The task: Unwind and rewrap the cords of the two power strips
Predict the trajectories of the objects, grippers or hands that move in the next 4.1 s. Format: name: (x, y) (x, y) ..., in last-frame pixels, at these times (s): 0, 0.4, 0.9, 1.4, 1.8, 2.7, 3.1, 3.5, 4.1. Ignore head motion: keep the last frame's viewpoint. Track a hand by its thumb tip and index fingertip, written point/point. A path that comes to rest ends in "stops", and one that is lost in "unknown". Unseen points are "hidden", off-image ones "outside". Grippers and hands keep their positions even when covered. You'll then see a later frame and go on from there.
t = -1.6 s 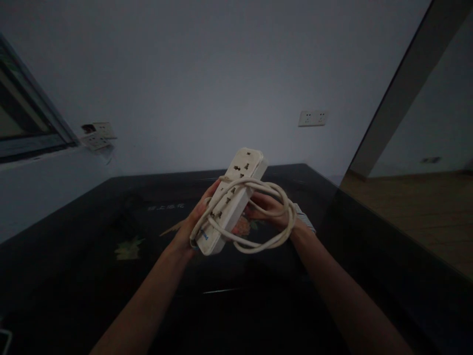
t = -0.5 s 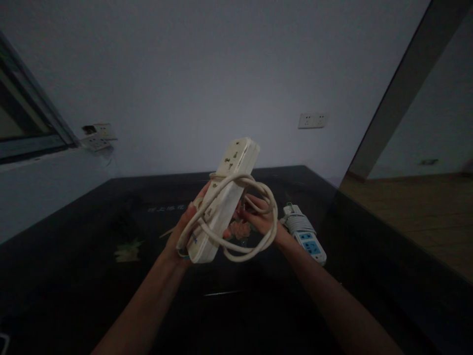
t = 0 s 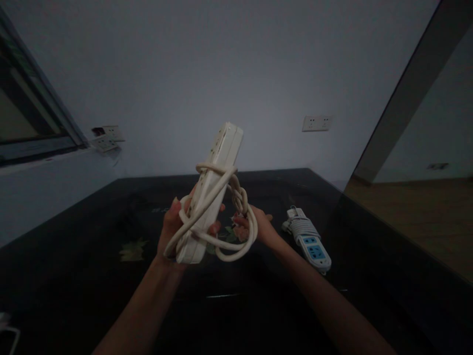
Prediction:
cream power strip with cord: (211, 194) (241, 232) (257, 259) (237, 242) (231, 213) (229, 201) stops
left hand: (178, 199)/(216, 195) (210, 252)/(238, 202) (246, 290)/(251, 251) (244, 254)/(240, 232) (233, 222)/(221, 207) (227, 210)/(216, 189) (225, 210)/(213, 188) stops

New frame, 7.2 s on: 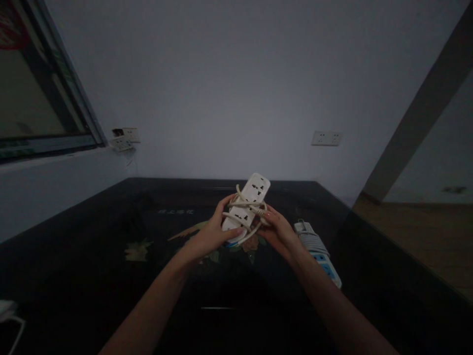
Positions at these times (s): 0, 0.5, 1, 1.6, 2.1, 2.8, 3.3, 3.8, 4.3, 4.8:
cream power strip with cord: (246, 208) (248, 206) (247, 210) (246, 219) (238, 219) (251, 207) (264, 194) (253, 201) (256, 198) (250, 201)
left hand: (245, 229)/(235, 197) (237, 216)/(226, 189) (212, 205)/(211, 195) (222, 205)/(224, 196) (235, 214)/(214, 188) (228, 215)/(237, 209) (237, 220)/(244, 219) (230, 213)/(240, 202) (240, 224)/(242, 200) (238, 219)/(232, 196)
right hand: (263, 213)/(256, 204) (263, 210)/(258, 203) (264, 210)/(255, 204) (260, 214)/(252, 207) (250, 223)/(248, 205) (269, 209)/(262, 197) (279, 201)/(277, 189) (268, 210)/(274, 185) (265, 214)/(277, 183) (258, 223)/(268, 186)

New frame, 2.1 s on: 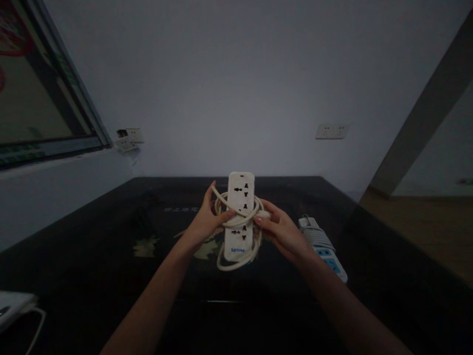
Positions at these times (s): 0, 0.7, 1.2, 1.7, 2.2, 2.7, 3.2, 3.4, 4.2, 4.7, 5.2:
cream power strip with cord: (240, 215) (254, 203) (266, 189) (255, 197) (258, 194) (252, 197) (267, 215) (268, 220) (262, 247) (244, 218) (248, 203)
left hand: (237, 210)/(216, 185) (231, 211)/(240, 206) (240, 215)/(246, 215) (232, 209)/(243, 198) (243, 219)/(244, 196) (240, 215)/(235, 192) (254, 235)/(244, 194) (255, 239)/(247, 196) (242, 240)/(243, 207) (214, 193)/(212, 189) (251, 229)/(246, 221)
right hand: (252, 218)/(250, 201) (271, 204)/(264, 193) (281, 196)/(279, 184) (270, 205)/(276, 180) (268, 210)/(279, 178) (260, 218)/(271, 182) (283, 199)/(279, 186) (287, 209)/(279, 189) (274, 239)/(261, 216) (258, 217)/(260, 201) (262, 213)/(270, 194)

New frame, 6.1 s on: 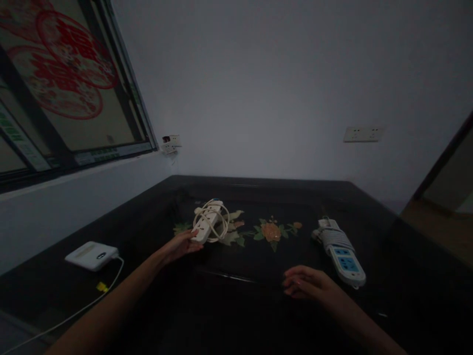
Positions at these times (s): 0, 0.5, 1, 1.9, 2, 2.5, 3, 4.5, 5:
white and blue power strip with grey cord: (339, 250) (339, 250) (339, 250) (339, 250) (335, 246) (310, 244) (266, 259) (281, 282) (277, 267)
left hand: (201, 233)/(201, 232) (193, 227)/(191, 224) (188, 225)/(185, 221) (258, 265)/(263, 267) (259, 269)/(265, 272) (274, 296)/(280, 289) (271, 288)/(274, 267) (274, 316)/(275, 290) (273, 297)/(271, 281)
right hand: (293, 278)/(285, 278) (286, 288)/(280, 291) (285, 295)/(279, 294) (330, 247)/(345, 230) (327, 250)/(342, 230) (306, 256)/(324, 228) (262, 296)/(282, 253) (290, 269)/(294, 265) (298, 267)/(301, 254)

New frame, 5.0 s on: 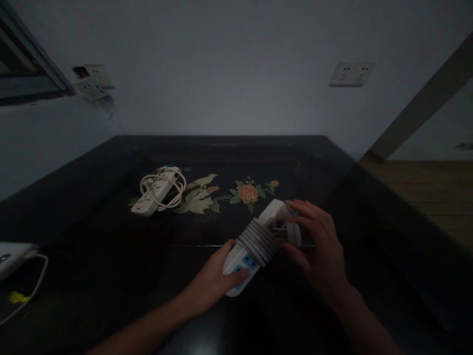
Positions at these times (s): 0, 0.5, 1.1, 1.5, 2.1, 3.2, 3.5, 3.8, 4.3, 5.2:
white and blue power strip with grey cord: (256, 245) (254, 238) (261, 259) (237, 217) (239, 227) (242, 236) (220, 209) (203, 196) (259, 259) (248, 234)
left hand: (251, 270)/(248, 249) (239, 270)/(246, 243) (244, 278)/(248, 265) (227, 235)/(234, 236) (217, 261)/(235, 250) (237, 250)/(239, 245) (219, 220)/(222, 221) (204, 212)/(211, 210) (227, 288)/(246, 265) (232, 247)/(231, 239)
right hand: (282, 237)/(286, 223) (285, 226)/(279, 212) (310, 218)/(309, 215) (288, 225)/(289, 223) (260, 262)/(257, 233) (360, 204)/(356, 198) (310, 221)/(315, 207) (301, 218)/(300, 210) (311, 212)/(314, 211) (406, 201)/(403, 188)

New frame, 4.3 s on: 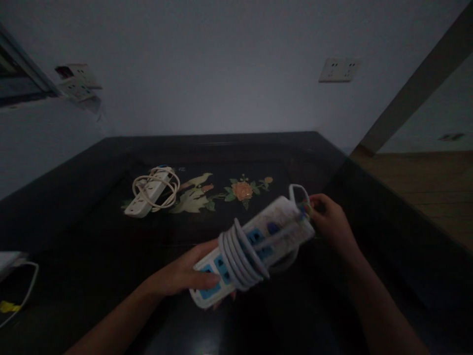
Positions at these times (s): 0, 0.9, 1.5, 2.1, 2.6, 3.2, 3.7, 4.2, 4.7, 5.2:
white and blue power strip with grey cord: (250, 250) (235, 228) (258, 280) (264, 321) (257, 297) (241, 255) (218, 205) (255, 329) (229, 225) (243, 275)
left hand: (220, 280)/(240, 258) (227, 242)/(226, 235) (224, 304)/(239, 273) (224, 353)/(241, 311) (225, 322)/(237, 293) (233, 268)/(237, 257) (213, 221)/(220, 221) outside/(240, 326) (221, 233)/(225, 235) (200, 295)/(227, 278)
right hand: (302, 205)/(306, 204) (386, 189)/(383, 176) (281, 224)/(274, 215) (253, 262)/(245, 270) (261, 257)/(261, 268) (282, 233)/(283, 229) (285, 216)/(291, 201) (271, 225)/(269, 219) (356, 195)/(364, 180) (328, 194)/(330, 183)

